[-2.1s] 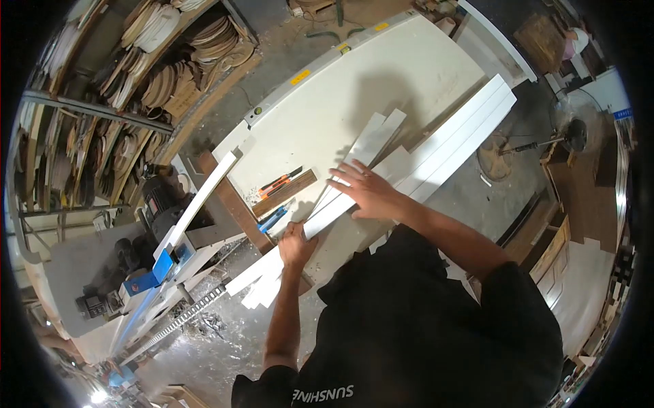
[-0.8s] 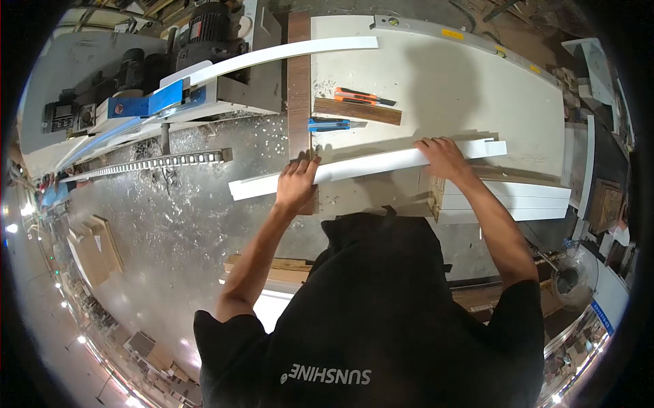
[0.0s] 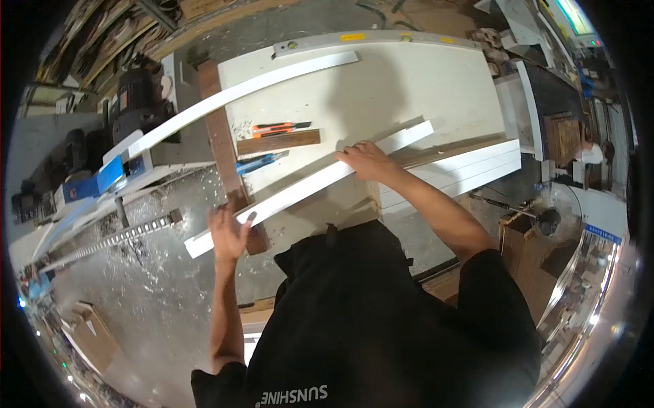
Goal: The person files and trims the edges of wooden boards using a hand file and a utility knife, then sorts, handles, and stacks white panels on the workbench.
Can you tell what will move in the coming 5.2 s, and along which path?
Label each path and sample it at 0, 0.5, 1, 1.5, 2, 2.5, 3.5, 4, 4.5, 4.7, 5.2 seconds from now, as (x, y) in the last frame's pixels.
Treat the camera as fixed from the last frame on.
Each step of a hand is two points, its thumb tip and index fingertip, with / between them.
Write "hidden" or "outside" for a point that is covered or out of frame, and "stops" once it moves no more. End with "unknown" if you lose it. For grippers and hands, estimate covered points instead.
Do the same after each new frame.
bundle of white-faced chipboard strips: (312, 185) (307, 186) (303, 188) (301, 188) (301, 187) (338, 169) (345, 182) (362, 177) (364, 172) (354, 172) (322, 185)
long white strip: (240, 92) (240, 92) (240, 92) (240, 92) (240, 92) (328, 69) (316, 165) (318, 159) (324, 151) (327, 153) hidden
left hand: (248, 221)/(227, 202) (174, 236)/(187, 237) (180, 234)/(192, 231) (182, 234)/(199, 230) (189, 172)/(184, 170) (305, 88)/(293, 69) (263, 221)/(253, 203) (295, 192)/(280, 179) (300, 177)/(283, 168) (293, 185)/(278, 179) (291, 190)/(291, 182)
right hand: (353, 171)/(343, 158) (412, 112)/(418, 111) (391, 124)/(409, 120) (393, 127)/(401, 129) (411, 119)/(415, 109) (347, 222)/(344, 206) (312, 202)/(312, 203) (314, 228)/(304, 218) (303, 207)/(294, 197) (295, 200)/(290, 190) (290, 198)/(288, 186)

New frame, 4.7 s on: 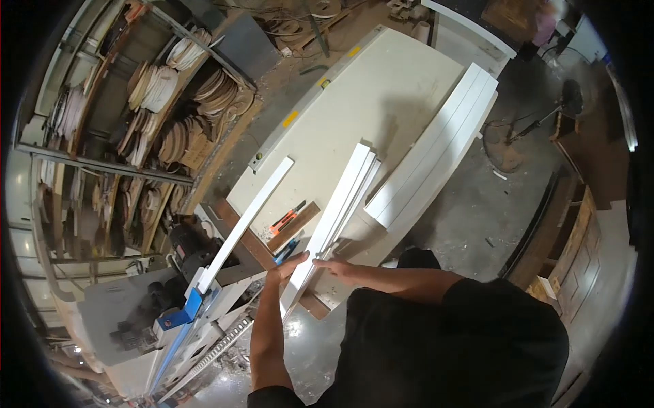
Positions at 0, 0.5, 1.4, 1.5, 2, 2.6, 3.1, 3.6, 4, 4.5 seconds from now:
bundle of white-faced chipboard strips: (332, 219) (319, 242) (149, 241) (136, 273) (239, 293) (302, 266) (311, 255) (310, 253) (313, 249) (312, 258)
flat brown file block: (293, 226) (293, 226) (293, 226) (293, 226) (293, 226) (293, 226) (293, 226) (293, 226) (294, 224) (242, 287)
left hand: (308, 253)/(305, 254) (310, 257)/(315, 251) (151, 265)/(162, 240) (120, 298)/(128, 260) (226, 362)/(208, 321) (283, 331)/(284, 302) (273, 319)/(268, 322) (299, 233)/(292, 220) (297, 217)/(293, 213) (229, 293)/(229, 286)
right hand: (313, 263)/(314, 257) (312, 263)/(311, 255) (206, 283)/(194, 210) (202, 290)/(181, 216) (295, 267)/(249, 245) (335, 257)/(296, 240) (339, 251)/(305, 235) stops

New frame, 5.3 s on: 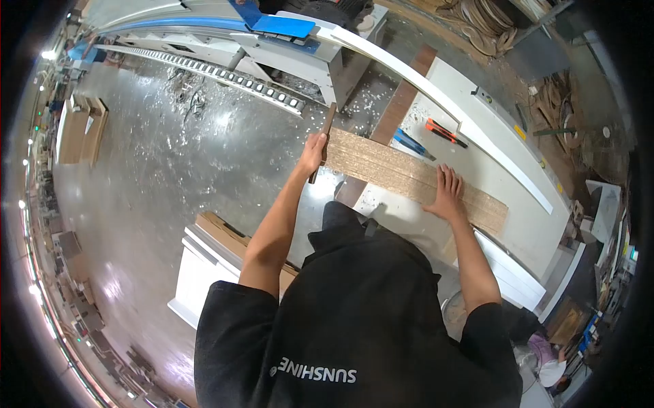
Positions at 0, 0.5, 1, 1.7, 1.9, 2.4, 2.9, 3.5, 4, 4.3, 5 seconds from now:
bundle of white-faced chipboard strips: (411, 177) (410, 177) (406, 173) (401, 170) (400, 169) (402, 167) (404, 168) (393, 163) (376, 161) (382, 161) (401, 165)
left hand: (322, 134)/(325, 132) (324, 132)/(327, 124) (318, 130)/(328, 128) (325, 129)/(332, 126) (325, 129)/(332, 126) (325, 132)/(332, 127) (325, 132)/(332, 128) (328, 131)/(332, 126) (324, 125)/(348, 134) (325, 124)/(349, 133) (327, 126)/(327, 124)
right hand: (425, 207)/(440, 165) (420, 206)/(439, 165) (357, 186)/(368, 140) (349, 174)/(348, 142) (349, 174)/(350, 138) (346, 170)/(360, 130) stops

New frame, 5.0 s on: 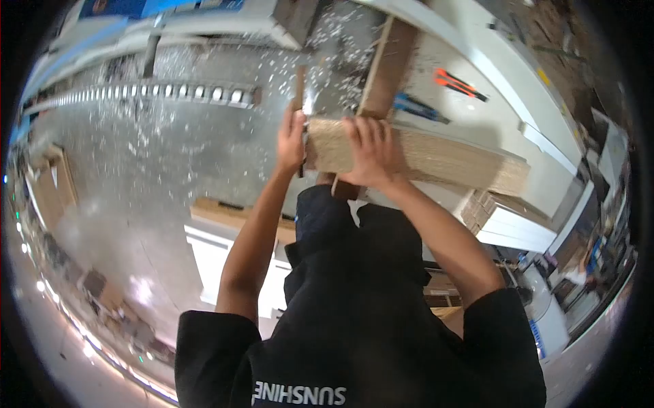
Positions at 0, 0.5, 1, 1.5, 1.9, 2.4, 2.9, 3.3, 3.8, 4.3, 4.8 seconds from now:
bundle of white-faced chipboard strips: (414, 155) (441, 162) (442, 158) (412, 156) (390, 154) (392, 153) (392, 152) (395, 153) (404, 155) (447, 166) (468, 173)
flat brown file block: (299, 120) (439, 99) (435, 92) stops
blue utility knife: (419, 108) (419, 108) (430, 115) (273, 161) (310, 176) (311, 169) (310, 152) (314, 128) (311, 134) (386, 101) (399, 105)
left hand: (296, 112)/(294, 101) (445, 114)/(458, 95) (425, 116)/(437, 109) (270, 162)/(277, 156) (305, 185)/(306, 168) (308, 177)/(309, 162) (305, 158)/(310, 143) (307, 133)/(311, 119) (306, 136)/(310, 121) (390, 109)/(396, 91) (443, 193)/(478, 151)
right hand: (340, 171)/(346, 117) (343, 175)/(350, 128) (340, 174)/(348, 124) (338, 169)/(346, 117) (340, 167)/(342, 118) (341, 167)/(341, 118) (343, 167)/(343, 117) (343, 167)/(343, 117) (341, 170)/(345, 118) (349, 170)/(356, 132) (422, 243)/(432, 229)

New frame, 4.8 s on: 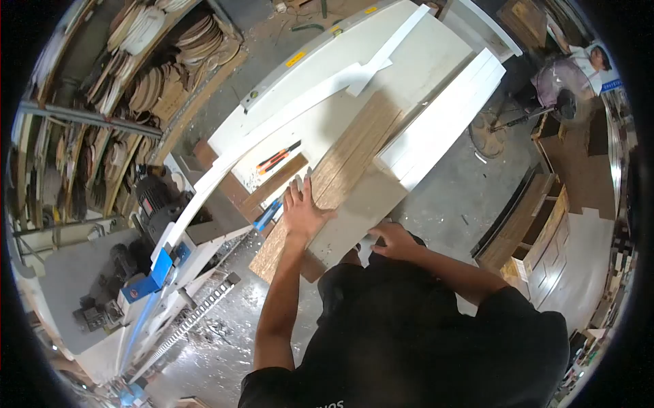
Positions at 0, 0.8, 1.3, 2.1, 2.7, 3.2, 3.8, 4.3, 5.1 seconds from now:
bundle of white-faced chipboard strips: (332, 182) (343, 160) (359, 134) (436, 80) (442, 91) (431, 90) stops
small bunch of white chipboard strips: (332, 87) (332, 87) (332, 87) (332, 87) (332, 87) (409, 48) (408, 56) (351, 78) (306, 87)
left hand: (334, 214)/(305, 175) (346, 199)/(323, 159) (360, 160)/(344, 127) (445, 78)/(432, 73) (440, 77)/(426, 78) (402, 94)/(391, 82) (389, 105)/(377, 92) (302, 119)/(295, 104) (273, 121)/(265, 105)
right hand: (371, 248)/(369, 232) (460, 174)/(460, 169) (477, 167)/(472, 167) (484, 98)/(473, 104) (478, 96)/(471, 107) (460, 64)/(456, 56) (420, 81)/(417, 80) (458, 72)/(454, 68) (501, 191)/(503, 187)

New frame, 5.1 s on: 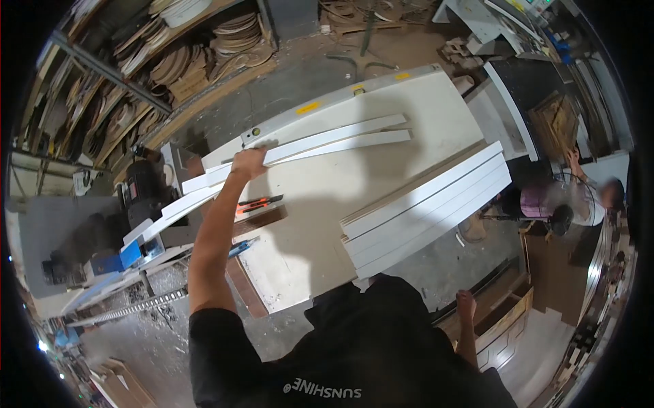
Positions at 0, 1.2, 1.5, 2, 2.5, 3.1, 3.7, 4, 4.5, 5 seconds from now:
small bunch of white chipboard strips: (307, 146) (267, 112) (109, 297) (186, 396) (229, 301) (277, 250) (274, 256) (277, 254) (283, 250) (286, 251)
left hand: (264, 170)/(262, 150) (312, 214)/(295, 185) (229, 381)/(210, 298) outside/(196, 405) (205, 336)/(207, 323) (270, 280)/(272, 279) (194, 308)/(192, 308) (211, 304)/(202, 298) (221, 298)/(212, 290) (245, 206)/(231, 191)
right hand: (457, 295)/(460, 292) (348, 268)/(364, 207) (293, 321)/(273, 283) (266, 363)/(235, 358) (257, 288)/(229, 287) (308, 240)/(290, 232) (302, 248)/(288, 236) (300, 247)/(287, 236) (300, 247)/(289, 235) (314, 295)/(311, 283)

